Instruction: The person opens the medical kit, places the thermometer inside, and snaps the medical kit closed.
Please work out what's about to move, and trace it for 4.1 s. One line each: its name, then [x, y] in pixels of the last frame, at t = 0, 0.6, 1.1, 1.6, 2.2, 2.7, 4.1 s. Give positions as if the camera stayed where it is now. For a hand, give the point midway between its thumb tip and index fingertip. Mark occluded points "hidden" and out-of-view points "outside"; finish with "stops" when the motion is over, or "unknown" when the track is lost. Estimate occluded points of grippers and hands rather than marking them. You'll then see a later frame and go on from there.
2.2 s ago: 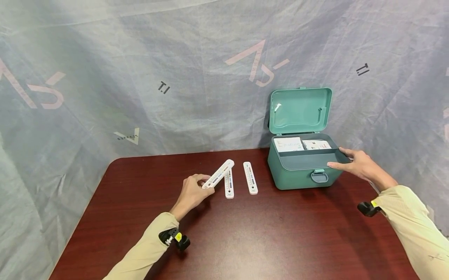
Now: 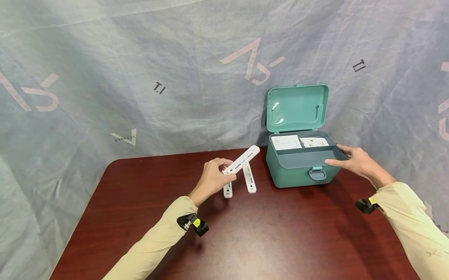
white thermometer case: [241, 160] [249, 157] [254, 155] [262, 152] [268, 148] [273, 147] [292, 147]
left hand: [234, 170] [241, 166] [246, 165] [254, 162] [260, 157] [264, 156] [282, 153]

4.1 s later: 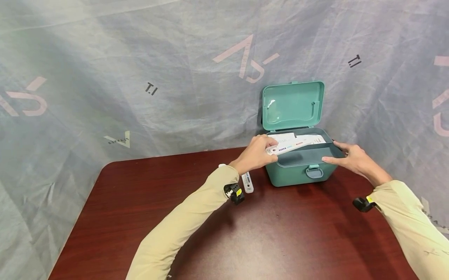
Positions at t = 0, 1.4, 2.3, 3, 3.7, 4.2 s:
white thermometer case: [288, 145] [300, 151] [301, 152] [304, 152] stops
left hand: [278, 152] [290, 153] [294, 153] stops

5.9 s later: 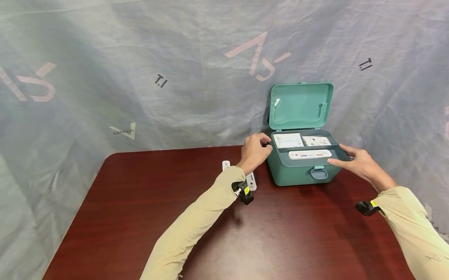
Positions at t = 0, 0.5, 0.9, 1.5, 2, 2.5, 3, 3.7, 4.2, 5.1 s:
left hand: [271, 143] [266, 146] [260, 150] [256, 161] [254, 166] [253, 168] [255, 173] [254, 175] [249, 176] [253, 175]

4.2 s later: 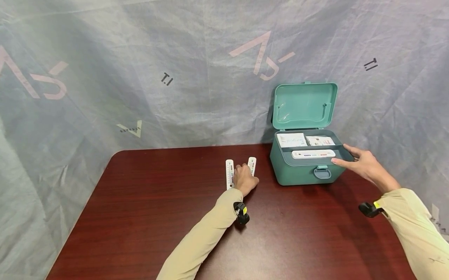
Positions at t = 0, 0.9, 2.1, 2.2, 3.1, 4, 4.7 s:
white thermometer case: [250, 172] [256, 169] [259, 167] [259, 166] [268, 158] [281, 158] [292, 156]
left hand: [252, 175] [255, 174] [256, 170] [255, 170] [265, 164] [276, 162] [285, 159]

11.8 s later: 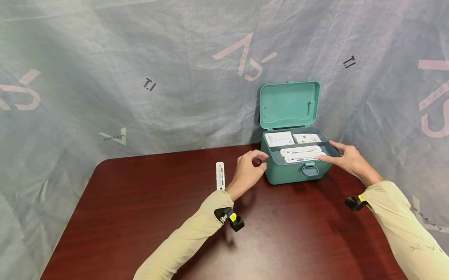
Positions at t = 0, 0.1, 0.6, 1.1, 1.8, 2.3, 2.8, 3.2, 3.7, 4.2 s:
left hand: [267, 161] [265, 162] [258, 165] [249, 166] [234, 169] [226, 174] [223, 176] [222, 179] stops

